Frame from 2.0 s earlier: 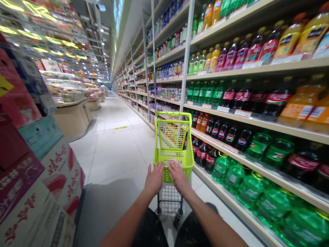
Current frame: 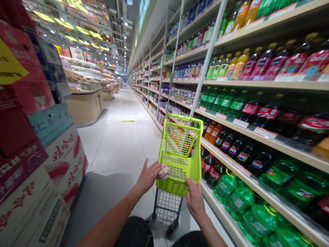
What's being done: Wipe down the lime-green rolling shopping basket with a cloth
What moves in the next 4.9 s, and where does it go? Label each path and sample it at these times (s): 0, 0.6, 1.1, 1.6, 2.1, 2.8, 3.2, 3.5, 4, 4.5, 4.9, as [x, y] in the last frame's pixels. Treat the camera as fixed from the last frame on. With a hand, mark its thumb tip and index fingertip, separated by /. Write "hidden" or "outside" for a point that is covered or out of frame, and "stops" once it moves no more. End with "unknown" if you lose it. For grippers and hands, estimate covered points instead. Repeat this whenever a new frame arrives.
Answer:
lime-green rolling shopping basket: [179, 158] [180, 158] [179, 158] [180, 155] [178, 156] [178, 161] [175, 162] [173, 161] [170, 161] [167, 162] [164, 163]
small whitish cloth: [163, 172] [167, 173] [171, 179] [188, 180] [177, 163] [196, 175] [161, 153] [168, 157] [155, 147] [156, 149] [159, 155]
left hand: [161, 173]/[166, 169] [163, 175]/[168, 171] [169, 179]/[171, 180] [182, 180]/[186, 179] [176, 165]/[178, 166] [192, 175]/[192, 173] [156, 152]/[160, 148] [165, 157]/[168, 154] [155, 151]/[157, 148] [154, 151]/[157, 147] [158, 159]/[162, 154]
right hand: [189, 191]/[184, 180] [188, 188]/[184, 179] [186, 184]/[185, 183] [208, 180]/[203, 178] [203, 186]/[199, 187] [207, 184]/[205, 177] [209, 185]/[207, 179] [207, 184]/[205, 177] [204, 182]/[201, 175] [200, 180]/[198, 174] [202, 182]/[200, 177]

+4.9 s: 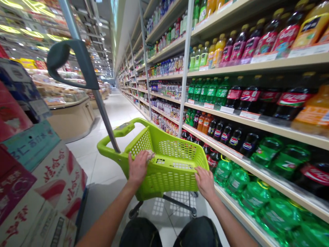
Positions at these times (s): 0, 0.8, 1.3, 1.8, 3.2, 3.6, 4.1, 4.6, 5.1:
small whitish cloth: [150, 156] [162, 163] [138, 153] [145, 154] [171, 167] [164, 163] [140, 153] [151, 156] [168, 168]
left hand: [149, 160]/[153, 154] [155, 164]/[160, 159] [137, 159]/[140, 152] [144, 159]/[147, 153] [163, 170]/[169, 163] [157, 168]/[163, 161] [138, 158]/[142, 151] [150, 161]/[154, 154] [163, 170]/[169, 165]
right hand: [196, 173]/[194, 168] [193, 173]/[192, 167] [194, 174]/[193, 168] [195, 175]/[195, 169] [197, 176]/[196, 169] [198, 176]/[196, 169] [198, 176]/[197, 169] [197, 176]/[195, 169] [171, 173]/[167, 163]

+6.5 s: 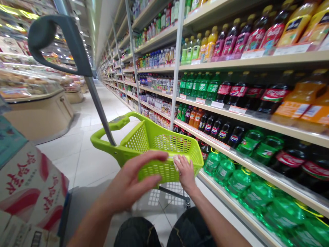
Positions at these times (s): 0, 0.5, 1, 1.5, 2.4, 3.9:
small whitish cloth: [177, 161] [180, 162] [173, 160] [161, 160] [118, 150] [149, 164]
left hand: [146, 180]/[148, 165] [137, 162]/[136, 149] [140, 165]/[140, 151] [141, 168]/[142, 153] [99, 158]/[111, 143] [130, 162]/[136, 151]
right hand: [183, 169]/[174, 160] [186, 172]/[178, 161] [181, 171]/[171, 160] [169, 170]/[159, 159] [126, 157]/[117, 150] [153, 170]/[146, 167]

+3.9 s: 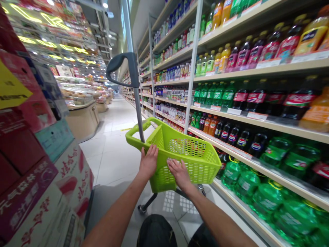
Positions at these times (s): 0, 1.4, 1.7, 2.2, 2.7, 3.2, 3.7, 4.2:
small whitish cloth: [169, 163] [197, 171] [208, 163] [221, 167] [208, 165] [196, 171] [188, 177] [174, 171]
left hand: [153, 158]/[158, 149] [188, 172]/[192, 163] [193, 175]/[199, 166] [189, 172]/[192, 160] [181, 171]/[184, 159] [178, 181]/[183, 168] [169, 175]/[172, 162] [156, 174]/[160, 159]
right hand: [173, 168]/[166, 165] [200, 179]/[193, 173] [212, 175]/[206, 167] [227, 179]/[219, 169] [216, 178]/[208, 169] [203, 180]/[194, 173] [193, 181]/[184, 175] [180, 175]/[172, 170]

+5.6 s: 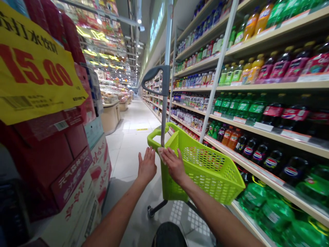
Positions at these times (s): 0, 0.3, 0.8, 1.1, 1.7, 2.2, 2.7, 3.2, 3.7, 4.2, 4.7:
lime-green rolling shopping basket: [191, 167] [193, 169] [194, 171] [193, 167] [195, 166] [193, 163] [193, 162] [193, 163] [193, 160] stops
small whitish cloth: [161, 152] [160, 142] [160, 130] [161, 113] [162, 138] [171, 135] [191, 159] [187, 157] [200, 164] [217, 170] [222, 172]
left hand: [152, 165]/[154, 149] [150, 153]/[156, 141] [152, 157]/[157, 143] [152, 156]/[157, 143] [154, 157]/[158, 143] [153, 156]/[159, 144] [171, 162]/[174, 151] [174, 165]/[175, 152] [187, 170]/[188, 157] [190, 174]/[190, 159] [190, 175]/[191, 159]
right hand: [167, 160]/[160, 154] [164, 148]/[156, 145] [162, 138]/[155, 136] [169, 121]/[159, 117] [168, 142]/[160, 140] [177, 140]/[170, 135] [196, 166]/[188, 158] [188, 165]/[182, 158] [202, 174]/[195, 165] [221, 181]/[212, 171] [225, 185]/[217, 172]

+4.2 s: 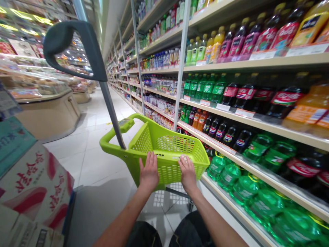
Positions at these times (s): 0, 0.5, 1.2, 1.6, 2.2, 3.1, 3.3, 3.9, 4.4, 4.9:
lime-green rolling shopping basket: [159, 154] [159, 154] [158, 154] [159, 154] [159, 155] [164, 153] [165, 151] [166, 151] [164, 151] [163, 151]
small whitish cloth: [183, 158] [188, 159] [186, 159] [176, 158] [176, 159] [139, 152] [146, 162] [154, 164] [169, 166] [180, 168]
left hand: [156, 171]/[156, 155] [155, 171]/[156, 154] [156, 172]/[157, 156] [158, 172]/[157, 156] [130, 162]/[126, 148] [131, 163]/[136, 150] [130, 163]/[137, 149] [132, 164]/[136, 149] [155, 171]/[160, 157] [162, 166]/[165, 154]
right hand: [187, 169]/[179, 160] [191, 171]/[183, 161] [190, 170]/[182, 159] [180, 169]/[172, 159] [182, 168]/[175, 157] [139, 162]/[133, 153] [146, 175]/[141, 167] [157, 175]/[149, 171] [173, 174]/[165, 168] [186, 176]/[177, 169]

